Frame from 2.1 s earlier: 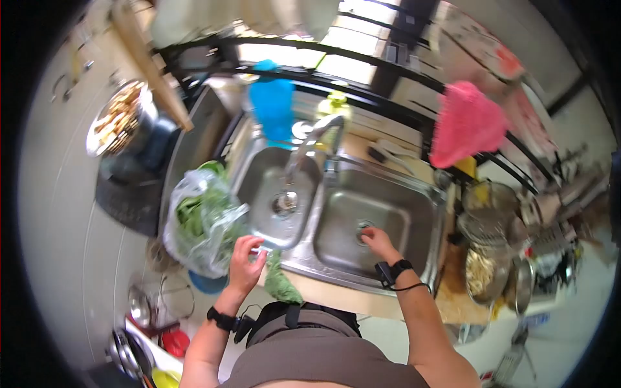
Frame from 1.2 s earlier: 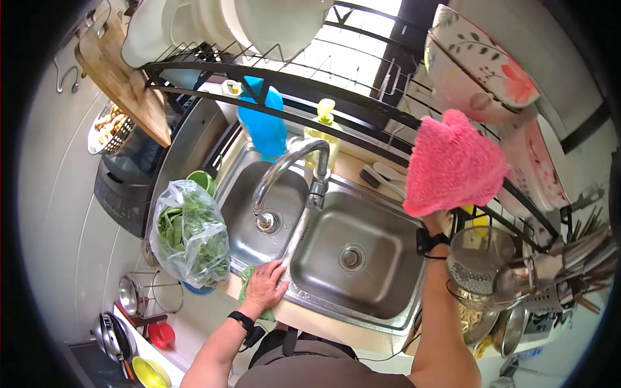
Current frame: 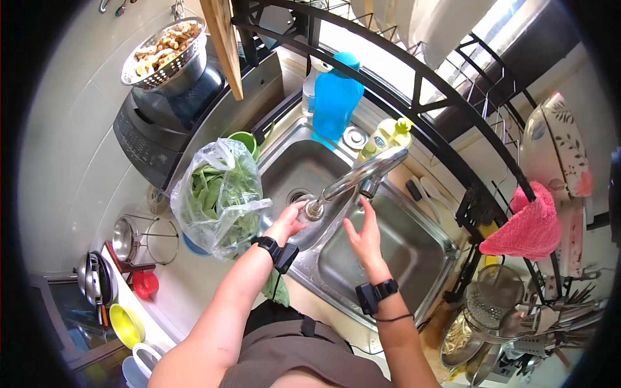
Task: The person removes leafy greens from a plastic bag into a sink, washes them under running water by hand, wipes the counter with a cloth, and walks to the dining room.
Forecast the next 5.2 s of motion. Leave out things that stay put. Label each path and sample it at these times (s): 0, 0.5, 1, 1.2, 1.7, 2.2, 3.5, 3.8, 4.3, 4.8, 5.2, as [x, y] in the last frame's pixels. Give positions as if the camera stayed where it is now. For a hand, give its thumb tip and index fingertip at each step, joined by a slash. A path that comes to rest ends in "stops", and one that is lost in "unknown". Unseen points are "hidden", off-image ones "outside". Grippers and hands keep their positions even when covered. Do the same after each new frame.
chrome gooseneck faucet: [364, 172] [364, 172] [364, 172] [364, 172] [364, 172] [367, 173] [428, 235] [428, 233] [424, 237] [421, 195] [424, 183]
metal sink stopper: [304, 213] [315, 214] [305, 220] [305, 219] [312, 218] hidden hidden [371, 252] [368, 258] [370, 252] hidden
left hand: [307, 203]/[312, 200] [312, 196]/[322, 206] [300, 202]/[305, 214] [302, 200]/[306, 209] [306, 191]/[314, 200] [321, 202]/[328, 205] [388, 244]/[393, 247] [376, 250]/[376, 246] [371, 254]/[370, 249] [377, 261]/[382, 256] [366, 272]/[372, 258]
right hand: [348, 219]/[364, 198] [318, 226]/[331, 209] [310, 216]/[306, 216] [309, 215]/[306, 216] [305, 224]/[317, 206] [315, 214]/[323, 207] [414, 259]/[416, 256] [419, 264]/[423, 260] [421, 263]/[426, 258] [416, 258]/[419, 254] [408, 255]/[410, 250]

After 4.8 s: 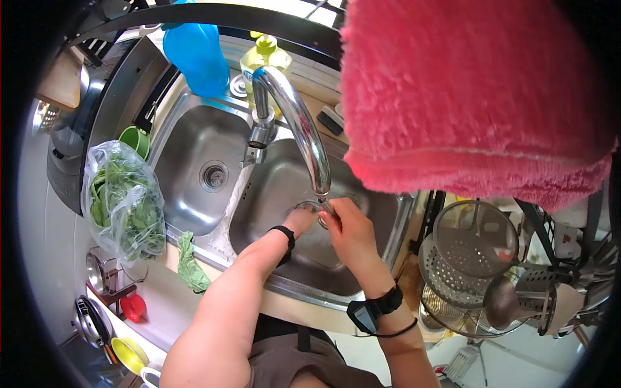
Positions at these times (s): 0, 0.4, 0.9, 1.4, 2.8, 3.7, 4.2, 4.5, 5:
clear plastic bag: [123, 202] [123, 202] [123, 202] [126, 201] [253, 272] [299, 284] [304, 302] [316, 291] [328, 290]
leafy greens: [121, 202] [121, 202] [121, 202] [123, 193] [253, 272] [297, 289] [292, 316] [306, 301] [317, 296]
chrome gooseneck faucet: [299, 121] [311, 105] stops
left hand: [315, 220]/[321, 213] [305, 236]/[309, 218] [92, 235]/[81, 220] [91, 215]/[94, 213] [196, 249]/[199, 225] [257, 285]/[250, 287] [264, 290]/[253, 298] [267, 283]/[261, 281] [280, 292]/[276, 280]
right hand: [325, 214]/[330, 207] [317, 211]/[320, 204] [203, 251]/[210, 232] [136, 218]/[145, 216] [268, 339]/[274, 336] [344, 318]/[343, 315] [373, 333]/[380, 330] [382, 329]/[379, 329] [360, 364]/[356, 360]

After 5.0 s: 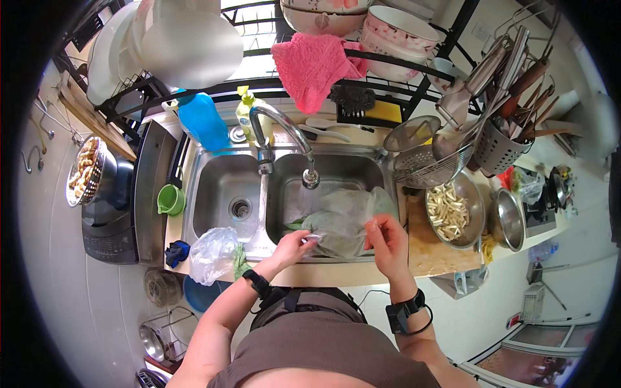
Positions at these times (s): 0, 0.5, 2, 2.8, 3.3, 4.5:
clear plastic bag: [344, 223] [340, 214] [233, 231] [207, 243] [226, 237] [190, 229]
leafy greens: [338, 229] [335, 233] [324, 209] [316, 215] [307, 216] [312, 218]
left hand: [314, 244]/[309, 240] [290, 199]/[297, 201] [201, 252]/[217, 239] [179, 254]/[179, 244] [204, 253]/[201, 242] [185, 256]/[175, 240]
right hand: [369, 226]/[367, 228] [408, 207]/[406, 210] [308, 231]/[307, 224] [315, 223]/[326, 195] [296, 202]/[300, 197] [267, 187]/[269, 175]

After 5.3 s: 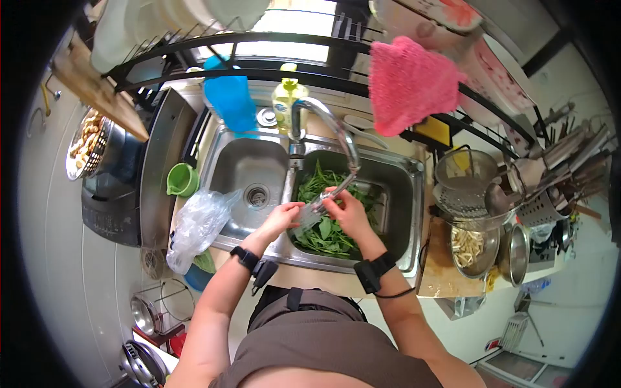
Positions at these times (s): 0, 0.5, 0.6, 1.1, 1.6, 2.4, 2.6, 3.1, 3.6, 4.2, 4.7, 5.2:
left hand: [300, 210]/[305, 206] [339, 206]/[344, 208] [337, 205]/[340, 205] [306, 221]/[306, 211] [329, 219]/[328, 215] [341, 203]/[340, 201] [336, 203]/[337, 198] [341, 210]/[344, 202] [336, 200]/[336, 193] [338, 193]/[342, 192] [344, 193]/[345, 192] [346, 197]/[345, 198]
right hand: [326, 201]/[328, 190] [347, 205]/[351, 186] [349, 206]/[353, 183] [371, 197]/[381, 186] [351, 212]/[354, 205] [359, 208]/[359, 207] [364, 204]/[361, 205] [346, 216]/[344, 205] [358, 217]/[359, 213] [352, 209]/[353, 205] [354, 203]/[352, 204] [354, 198]/[351, 199]

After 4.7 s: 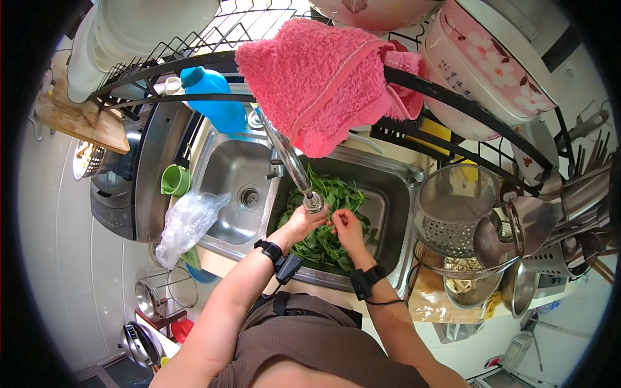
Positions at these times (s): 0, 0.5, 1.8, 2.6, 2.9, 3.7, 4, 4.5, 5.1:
leafy greens: [326, 221] [326, 221] [326, 221] [329, 219] [327, 220] [327, 220] [327, 220] [325, 225] [339, 212]
left hand: [322, 205]/[326, 202] [325, 208]/[325, 209] [321, 216]/[323, 214] [314, 212]/[319, 207] [304, 205]/[308, 204] [323, 208]/[323, 206] [326, 208]/[325, 206] [312, 227]/[309, 216] [306, 202]/[318, 207]
right hand: [334, 215]/[333, 216] [333, 211]/[331, 211] [343, 205]/[339, 203] [318, 225]/[316, 220] [330, 232]/[328, 231] [328, 222]/[327, 223] [341, 211]/[340, 212] [328, 215]/[350, 194] [345, 224]/[351, 205]

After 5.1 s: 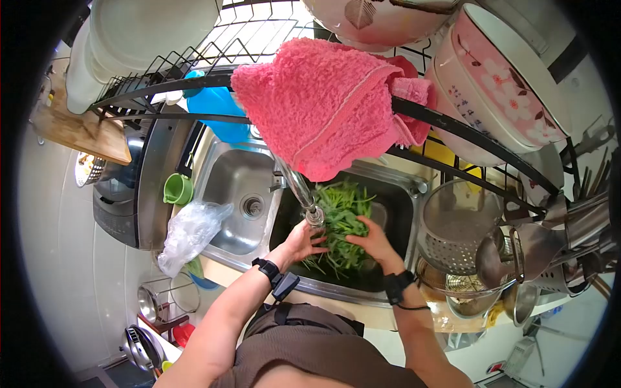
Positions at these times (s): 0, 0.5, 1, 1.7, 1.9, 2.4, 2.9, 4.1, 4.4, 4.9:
leafy greens: [342, 225] [334, 231] [301, 245] stops
chrome gooseneck faucet: [294, 180] [294, 180] [282, 160] [289, 122] [292, 120] [294, 119] stops
left hand: [309, 214]/[321, 219] [279, 244]/[280, 231] [261, 203]/[254, 177] [277, 200]/[274, 184] [273, 195]/[274, 185] [269, 212]/[261, 192] [264, 252]/[266, 244] [287, 255]/[287, 253] [278, 251]/[276, 247] [291, 252]/[291, 248]
right hand: [348, 237]/[354, 218] [338, 233]/[358, 204] [301, 231]/[313, 195] [336, 164]/[342, 166] [337, 168]/[339, 169] [339, 176]/[345, 170] [328, 232]/[332, 224] [334, 238]/[335, 233] [326, 243]/[327, 235] [305, 244]/[302, 245]

